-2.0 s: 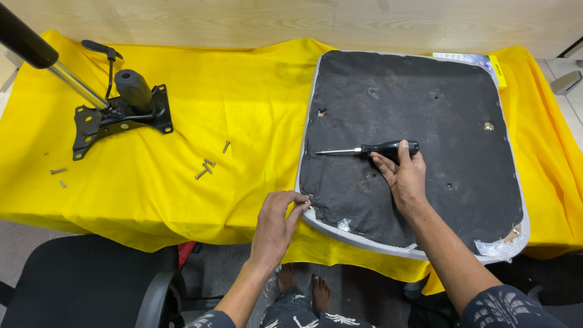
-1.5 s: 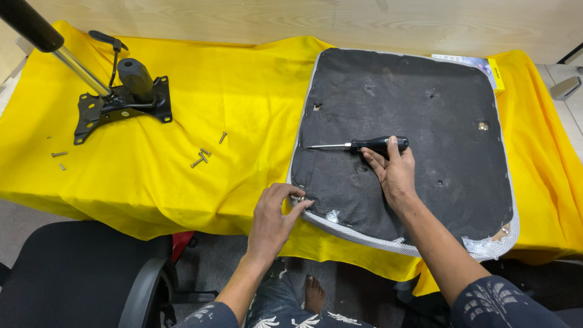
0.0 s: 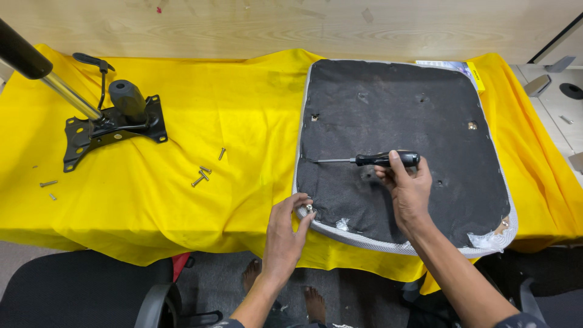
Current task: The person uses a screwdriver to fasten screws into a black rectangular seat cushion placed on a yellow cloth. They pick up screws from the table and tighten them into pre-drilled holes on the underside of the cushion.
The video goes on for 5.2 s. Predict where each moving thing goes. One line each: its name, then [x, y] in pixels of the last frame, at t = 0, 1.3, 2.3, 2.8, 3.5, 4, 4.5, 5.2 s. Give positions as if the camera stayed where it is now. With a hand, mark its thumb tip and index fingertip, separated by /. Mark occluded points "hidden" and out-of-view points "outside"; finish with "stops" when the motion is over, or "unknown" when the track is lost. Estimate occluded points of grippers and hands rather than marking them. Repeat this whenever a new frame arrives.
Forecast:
black and yellow screwdriver: [368, 160] [343, 181] [322, 182] [330, 183] [332, 183] [322, 184] [321, 189] [329, 190]
small metal screw: [309, 208] [311, 209] [308, 210] [321, 221] [319, 218] [302, 219] [294, 218] [311, 226]
left hand: [313, 216]/[303, 196] [313, 215]/[303, 198] [320, 218]/[306, 199] [323, 220]/[310, 192] [331, 233]/[305, 182] [326, 232]/[300, 178] [324, 232]/[296, 178] [327, 234]/[301, 182]
right hand: [393, 154]/[395, 156] [343, 183]/[347, 145] [332, 175]/[310, 153] [337, 174]/[316, 154] [344, 177]/[322, 154] [343, 173]/[315, 152] [331, 179]/[336, 157] [326, 180]/[325, 169]

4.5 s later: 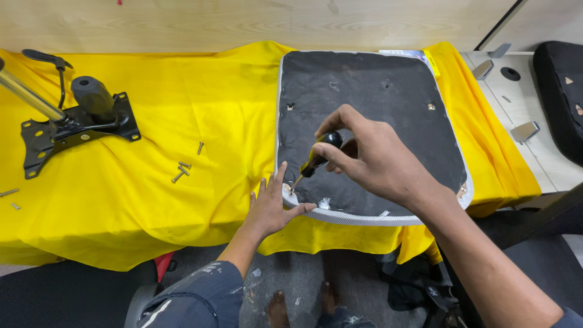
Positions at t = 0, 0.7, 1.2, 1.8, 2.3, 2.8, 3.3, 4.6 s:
black and yellow screwdriver: [314, 161] [322, 160] [316, 170] [313, 165] [311, 168] stops
small metal screw: [291, 190] [309, 195] [308, 200] [301, 201] stops
right hand: [323, 151]/[325, 132] [320, 150]/[317, 143] [314, 168]/[324, 146] [314, 158]/[313, 138] [317, 168]/[304, 146] [317, 172]/[298, 160] [305, 162]/[298, 150] [319, 170]/[303, 146]

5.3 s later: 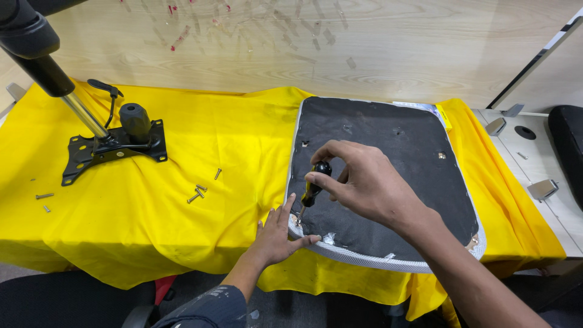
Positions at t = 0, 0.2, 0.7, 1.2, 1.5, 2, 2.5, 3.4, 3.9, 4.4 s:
right hand: [310, 181]/[317, 163] [314, 189]/[309, 169] [305, 193]/[303, 172] [308, 193]/[308, 170] [316, 182]/[312, 165] [308, 181]/[314, 166] [313, 185]/[312, 166] [324, 189]/[314, 171] [316, 193]/[316, 171] [312, 190]/[306, 174]

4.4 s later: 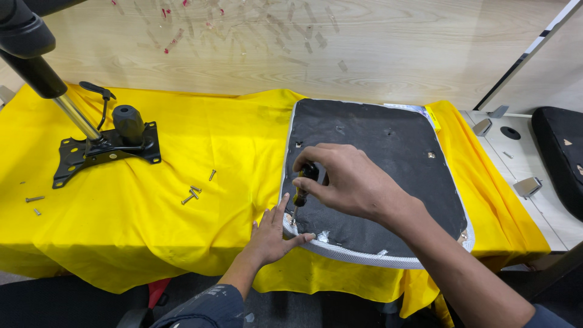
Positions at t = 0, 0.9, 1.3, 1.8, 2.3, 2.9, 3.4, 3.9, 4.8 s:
black and yellow screwdriver: [302, 191] [305, 190] [301, 190] [306, 190] [322, 188] [338, 186] [334, 198] [316, 202] [295, 208]
small metal screw: [292, 221] [294, 222] [293, 221] [295, 222] [311, 225] [327, 230] [318, 233] [298, 236] [288, 241]
left hand: [312, 240]/[285, 195] [313, 239]/[285, 195] [313, 240]/[285, 195] [313, 240]/[285, 196] [321, 241]/[288, 199] [322, 243]/[287, 205] [316, 241]/[280, 204] stops
right hand: [306, 187]/[300, 172] [300, 183]/[304, 164] [300, 184]/[300, 165] [306, 180]/[305, 160] [324, 179]/[320, 163] [343, 182]/[329, 163] [342, 188]/[335, 176] [320, 195]/[331, 179] [301, 207]/[296, 181]

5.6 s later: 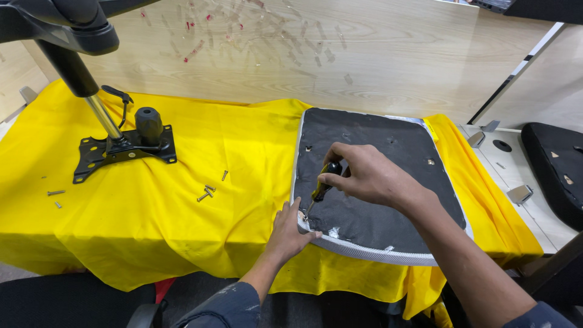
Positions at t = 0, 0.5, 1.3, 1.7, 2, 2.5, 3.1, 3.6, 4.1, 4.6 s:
black and yellow screwdriver: [322, 186] [324, 187] [324, 187] [332, 187] [342, 186] [337, 177] [331, 181] [330, 180] [331, 179] [330, 175]
small metal screw: [305, 218] [305, 215] [314, 215] [327, 217] [346, 217] [352, 210] [338, 213] [324, 210] [312, 207] [309, 203]
left hand: [320, 237]/[295, 198] [325, 250]/[301, 197] [327, 246]/[301, 200] [332, 244]/[305, 202] [335, 239]/[307, 203] [342, 229]/[311, 204] [340, 230]/[308, 203] [330, 237]/[304, 199] stops
right hand: [327, 180]/[329, 167] [326, 183]/[328, 170] [326, 185]/[316, 165] [333, 179]/[329, 160] [347, 182]/[325, 168] [337, 174]/[318, 160] [327, 174]/[315, 166] [332, 169]/[335, 157] [338, 169]/[344, 160] [338, 169]/[330, 155]

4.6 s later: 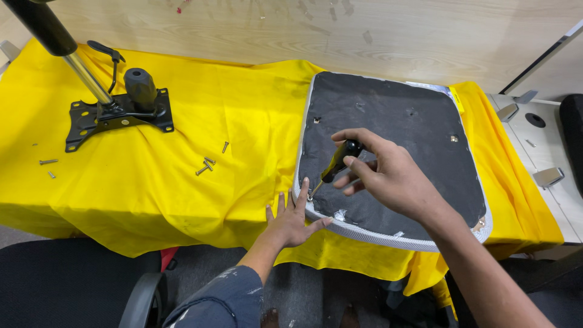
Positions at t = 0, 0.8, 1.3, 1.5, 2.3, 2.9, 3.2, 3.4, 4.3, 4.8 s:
black and yellow screwdriver: [334, 167] [332, 170] [327, 175] [334, 172] [335, 186] [336, 181] [332, 183] [331, 176] [341, 168] [353, 162]
small metal screw: [310, 198] [308, 200] [308, 200] [311, 202] [324, 211] [317, 210] [316, 211] [315, 209] [338, 203] [350, 201]
left hand: [332, 223]/[305, 179] [329, 223]/[304, 180] [328, 224]/[303, 182] [327, 221]/[302, 184] [332, 215]/[304, 185] [334, 212]/[304, 184] [333, 212]/[303, 186] [332, 212]/[303, 185] [332, 204]/[303, 179] [330, 202]/[312, 182]
right hand: [344, 161]/[337, 143] [335, 154]/[344, 144] [325, 161]/[348, 154] [331, 167]/[335, 152] [339, 185]/[331, 169] [339, 171]/[346, 161] [335, 181]/[329, 164] [334, 174]/[331, 154] [351, 167]/[331, 143] [363, 154]/[341, 138]

